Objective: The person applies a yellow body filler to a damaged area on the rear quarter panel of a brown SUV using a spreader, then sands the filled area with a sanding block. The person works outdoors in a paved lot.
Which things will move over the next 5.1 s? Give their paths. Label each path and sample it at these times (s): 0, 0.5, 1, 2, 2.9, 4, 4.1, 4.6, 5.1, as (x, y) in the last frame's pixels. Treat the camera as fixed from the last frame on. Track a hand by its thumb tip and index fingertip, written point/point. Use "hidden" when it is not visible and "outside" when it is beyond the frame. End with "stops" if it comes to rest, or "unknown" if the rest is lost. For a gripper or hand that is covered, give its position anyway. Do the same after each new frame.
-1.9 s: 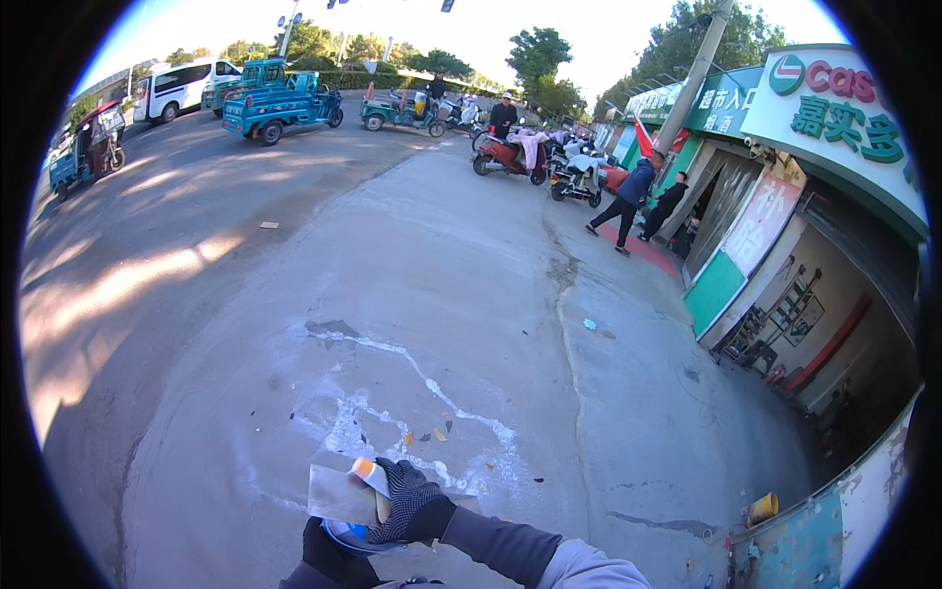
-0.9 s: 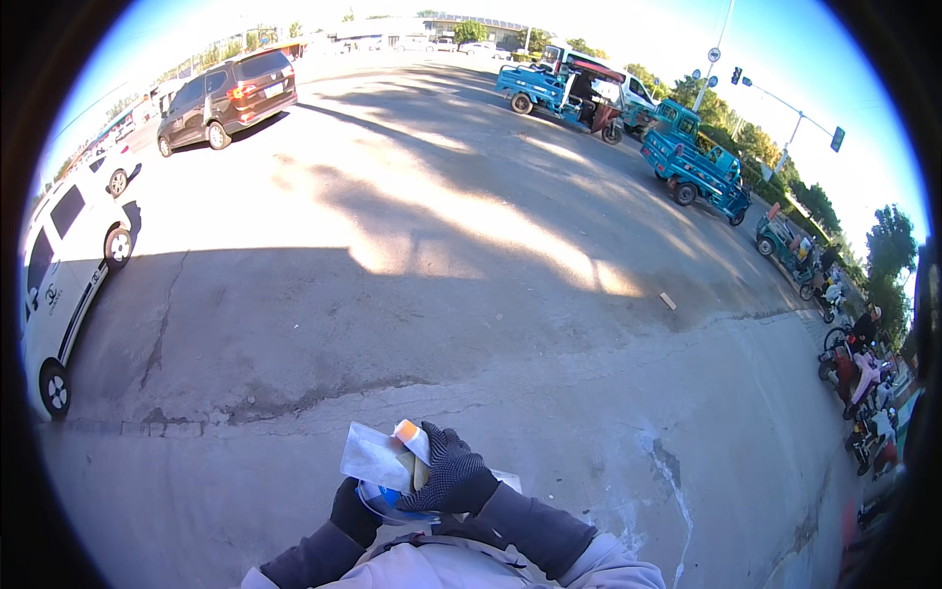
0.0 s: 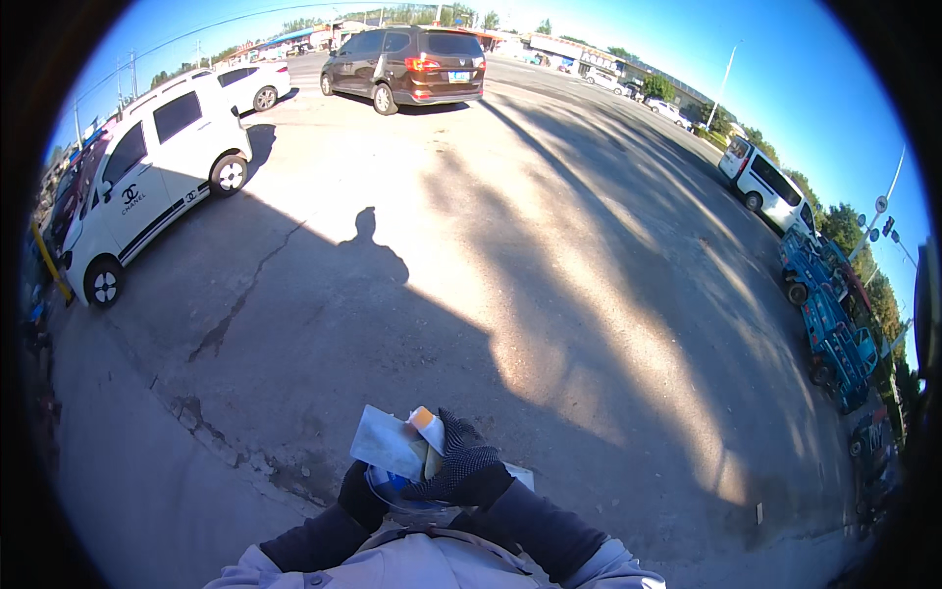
blue body filler can: (403, 498) (385, 265) (351, 167) (350, 106) (351, 86) (353, 78) (353, 79) (352, 78) (362, 85)
hardener tube with orange cap: (428, 427) (389, 232) (356, 157) (353, 106) (354, 87) (355, 76) (354, 78) (356, 77) (366, 90)
long rectangular metal scraper: (387, 443) (367, 242) (340, 164) (346, 110) (348, 88) (350, 77) (350, 79) (351, 79) (361, 91)
narrow metal scraper: (518, 477) (443, 198) (387, 122) hidden hidden (365, 64) (365, 65) (359, 61) (368, 72)
left hand: (380, 457)/(399, 445) (359, 274)/(378, 275) (338, 183)/(348, 187) (353, 111)/(352, 116) (345, 91)/(349, 94) stops
right hand: (411, 490)/(427, 426) (381, 255)/(388, 235) (353, 167)/(360, 158) (352, 110)/(352, 109) (353, 90)/(353, 87) (353, 78)/(355, 76) (353, 80)/(356, 78) (352, 79)/(359, 78) (360, 91)/(369, 90)

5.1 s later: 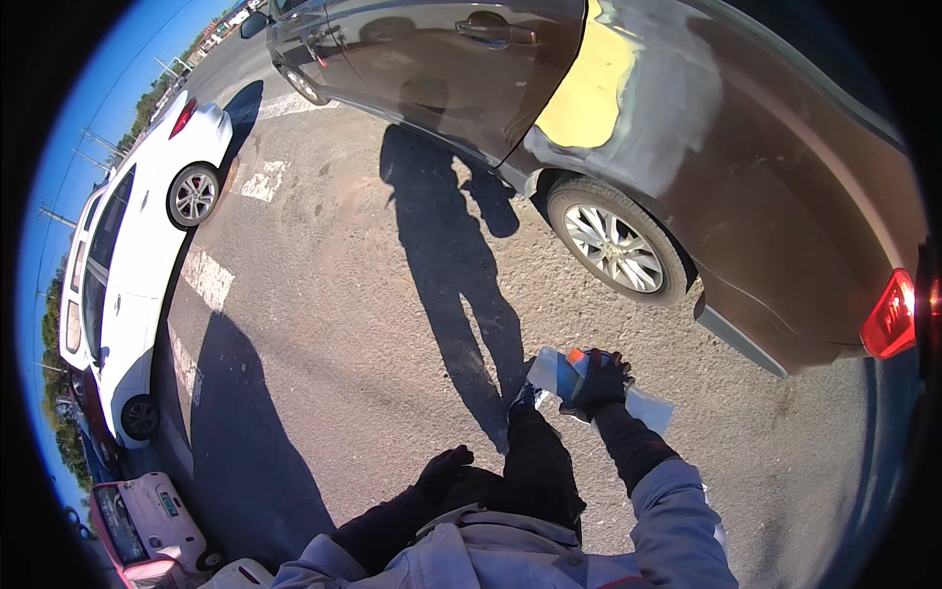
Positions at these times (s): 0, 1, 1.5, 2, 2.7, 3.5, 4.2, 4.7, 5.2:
blue body filler can: (571, 395) (581, 314) (589, 314) stops
hardener tube with orange cap: (580, 362) (583, 277) (591, 289) (599, 296) (601, 301) (603, 303) (606, 299) (614, 293) (608, 305)
yellow plastic spreader: hidden (587, 317) (590, 323) (590, 324) (592, 328) (593, 328) (596, 323) (609, 314) (591, 327)
long rectangular metal scraper: (553, 373) (575, 291) (582, 297) (585, 286) (575, 249) (564, 237) stops
narrow metal scraper: (648, 411) (587, 280) (577, 290) (579, 291) (579, 291) (579, 291) (579, 291) (584, 285) (583, 293)
left hand: (461, 446)/(471, 454) (552, 289)/(554, 295) (567, 301)/(567, 306) (577, 295)/(575, 301) (561, 237)/(561, 239) (556, 231)/(558, 221) (575, 288)/(573, 281) (579, 318)/(573, 323) (583, 301)/(577, 297)
right hand: (563, 409)/(596, 350) (573, 324)/(603, 302) (597, 325)/(612, 327) (595, 330)/(605, 338) (596, 333)/(607, 338) (596, 332)/(608, 342) (601, 327)/(611, 333) (611, 319)/(620, 325) (599, 332)/(607, 338)

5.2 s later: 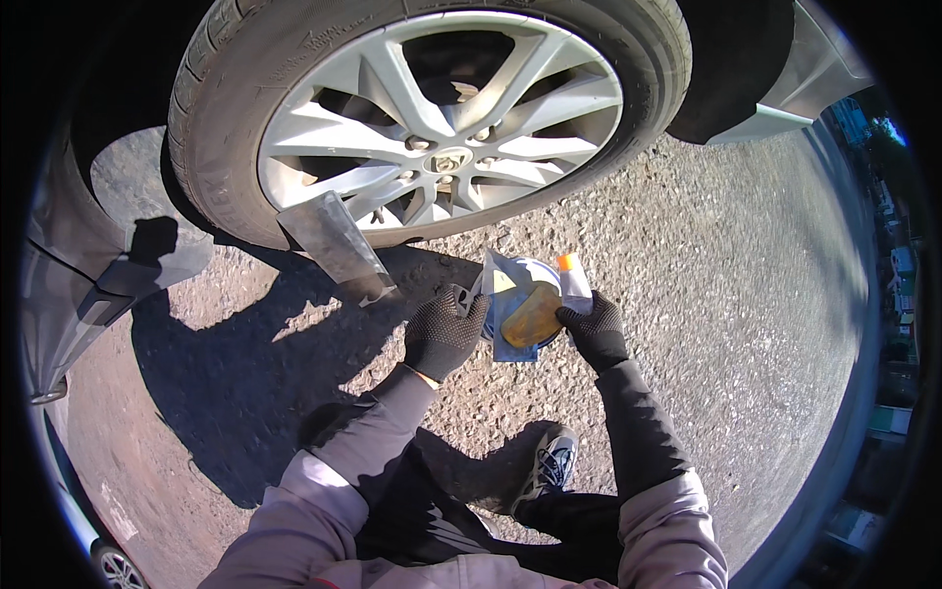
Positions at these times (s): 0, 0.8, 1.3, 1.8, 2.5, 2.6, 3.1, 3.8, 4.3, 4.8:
round can lid: (539, 280) (539, 280) (539, 280) (539, 280) (525, 306) (503, 306) (507, 332) (519, 328) (520, 330) (601, 378)
hardener tube with orange cap: (574, 283) (578, 348) (632, 353) stops
yellow plastic spreader: (533, 317) (533, 316) (527, 316) (559, 307) (599, 343) stops
wide tapered metal scraper: (502, 283) (500, 281) (497, 289) (453, 270) (430, 254) (416, 259) (399, 281) (392, 279) (394, 258) (478, 245)
narrow metal scraper: (514, 336) (503, 346) (538, 371) (507, 326) (476, 306) (466, 319) (451, 371) (450, 364) (447, 325) (535, 311)
left hand: (481, 300)/(463, 302) (504, 309)/(475, 306) (501, 308)/(492, 296) (421, 312)/(435, 292) (397, 313)/(407, 273) (398, 315)/(410, 275) (399, 300)/(413, 276) (395, 316)/(398, 272) (390, 300)/(400, 259) (422, 299)/(447, 260)
right hand: (554, 313)/(567, 301) (577, 304)/(597, 295) (535, 301)/(561, 278) (581, 299)/(576, 287) (510, 316)/(546, 253) (484, 334)/(515, 249) (510, 350)/(503, 265) (503, 337)/(505, 253) (501, 339)/(517, 265) (619, 338)/(591, 333)

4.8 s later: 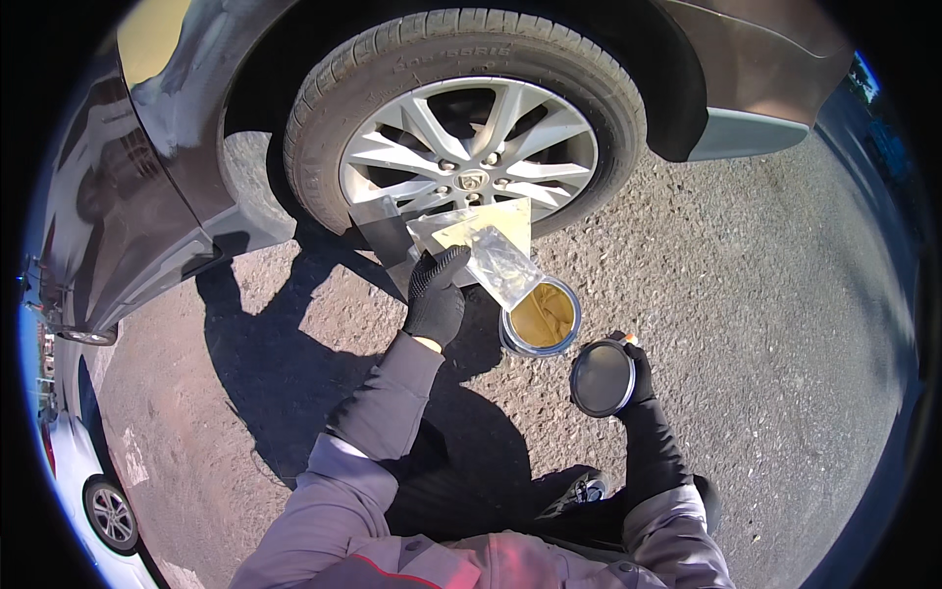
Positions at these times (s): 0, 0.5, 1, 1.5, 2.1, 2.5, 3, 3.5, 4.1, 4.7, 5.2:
round can lid: (602, 378) (580, 433) stops
wide tapered metal scraper: (478, 231) (528, 277) (466, 289) (520, 388) (526, 394) (521, 397) (521, 393) (481, 312) (537, 292) (520, 287) (518, 284)
narrow metal scraper: (503, 267) (529, 328) (560, 305) (545, 299) (541, 324) (538, 339) (547, 319) (583, 303) (596, 298) (564, 306) (573, 285)
left hand: (448, 284)/(469, 255) (501, 308)/(512, 284) (443, 296)/(441, 272) (511, 381)/(511, 379) (514, 392)/(509, 390) (511, 398)/(503, 398) (505, 393)/(510, 393) (471, 298)/(469, 287) (516, 285)/(527, 278) (484, 269)/(498, 255) (479, 281)/(488, 259)
right hand: (628, 349)/(603, 345) (558, 319)/(547, 308) (580, 307)/(578, 302) (544, 315)/(547, 313) (543, 332)/(546, 327) (540, 336)/(544, 333) (554, 310)/(555, 310) (607, 308)/(605, 298) (648, 315)/(658, 304) (594, 357)/(586, 344) (610, 333)/(585, 316)

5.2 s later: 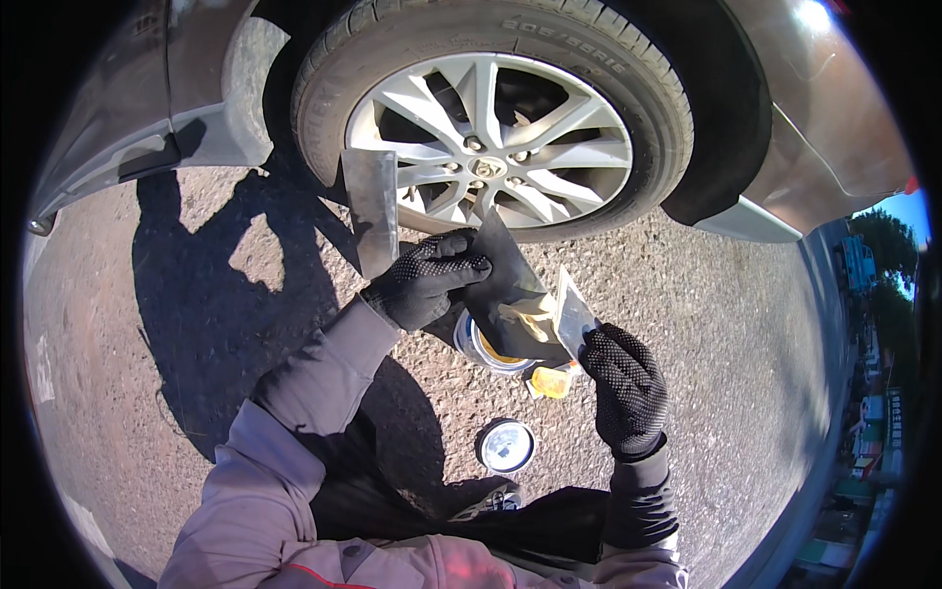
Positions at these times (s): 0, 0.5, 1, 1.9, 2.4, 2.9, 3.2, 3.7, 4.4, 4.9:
round can lid: (506, 448) (506, 448) (506, 448) (506, 448) (506, 448) (506, 448) (506, 448) (506, 448) (501, 432) (588, 350)
wide tapered metal scraper: (511, 294) (535, 300) (517, 283) (526, 293) (525, 319) (530, 319) (527, 318) (513, 330) (474, 252) (468, 249)
narrow metal scraper: (574, 315) (637, 304) (600, 335) (629, 340) (582, 368) (603, 383) (592, 304) (528, 242) (431, 173) (418, 167)
left hand: (471, 279)/(486, 258) (493, 269)/(512, 256) (475, 262)/(488, 245) (475, 258)/(497, 247) (494, 284)/(505, 274) (491, 272)/(508, 264) (488, 275)/(506, 269) (486, 299)/(502, 290) (431, 224)/(438, 213) (416, 220)/(426, 208)
right hand: (596, 371)/(581, 350) (659, 346)/(650, 307) (619, 366)/(614, 337) (638, 358)/(626, 339) (573, 369)/(553, 372) (571, 367)/(550, 361) (578, 344)/(581, 334) (545, 393)/(543, 393) (516, 426)/(525, 419) (545, 364)/(544, 352)

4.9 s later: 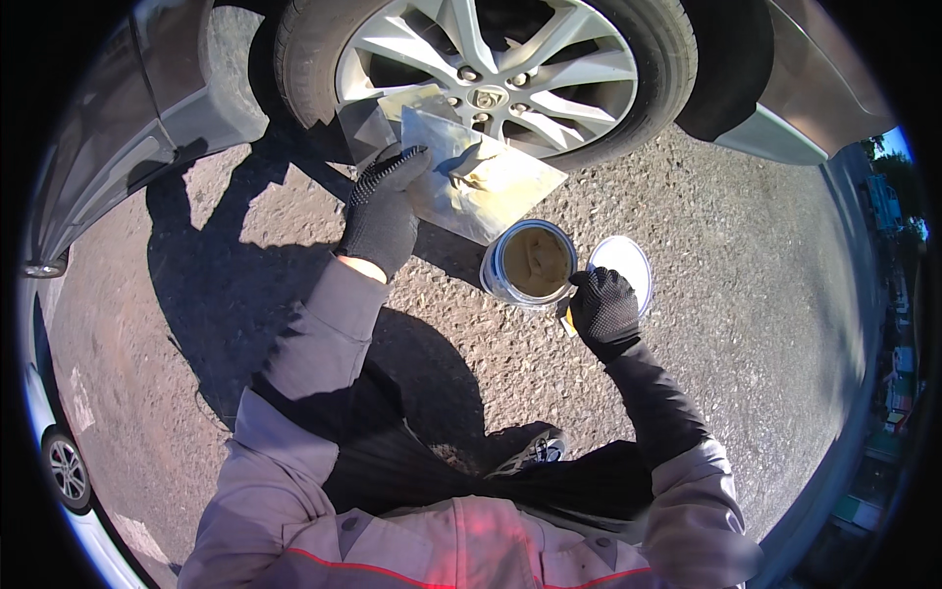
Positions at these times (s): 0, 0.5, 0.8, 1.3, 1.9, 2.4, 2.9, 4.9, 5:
round can lid: (620, 274) (574, 274) (542, 261) stops
hardener tube with orange cap: (603, 303) (603, 303) (603, 303) (600, 303) (596, 303) (624, 292) (639, 294) (571, 273) (573, 273)
wide tapered metal scraper: (477, 177) (470, 188) (482, 194) (473, 201) (465, 218) (487, 206) (519, 206) (491, 207) (493, 207)
narrow metal scraper: (412, 103) (413, 111) (424, 115) (429, 118) (431, 135) (436, 124) (471, 132) (439, 130) (441, 131)
left hand: (418, 155)/(428, 142) (417, 167)/(428, 154) (430, 172)/(439, 160) (425, 178)/(434, 164) (424, 190)/(434, 176) (437, 181)/(446, 178) (478, 186)/(483, 180) (443, 204)/(458, 191) (444, 209)/(461, 194)
right hand: (576, 295)/(574, 283) (577, 245)/(602, 239) (539, 243)/(578, 226) (598, 264)/(617, 275) (574, 300)/(581, 307) (610, 295)/(618, 296) (637, 289)/(625, 292) (567, 290)/(569, 271) (572, 288)/(573, 270)

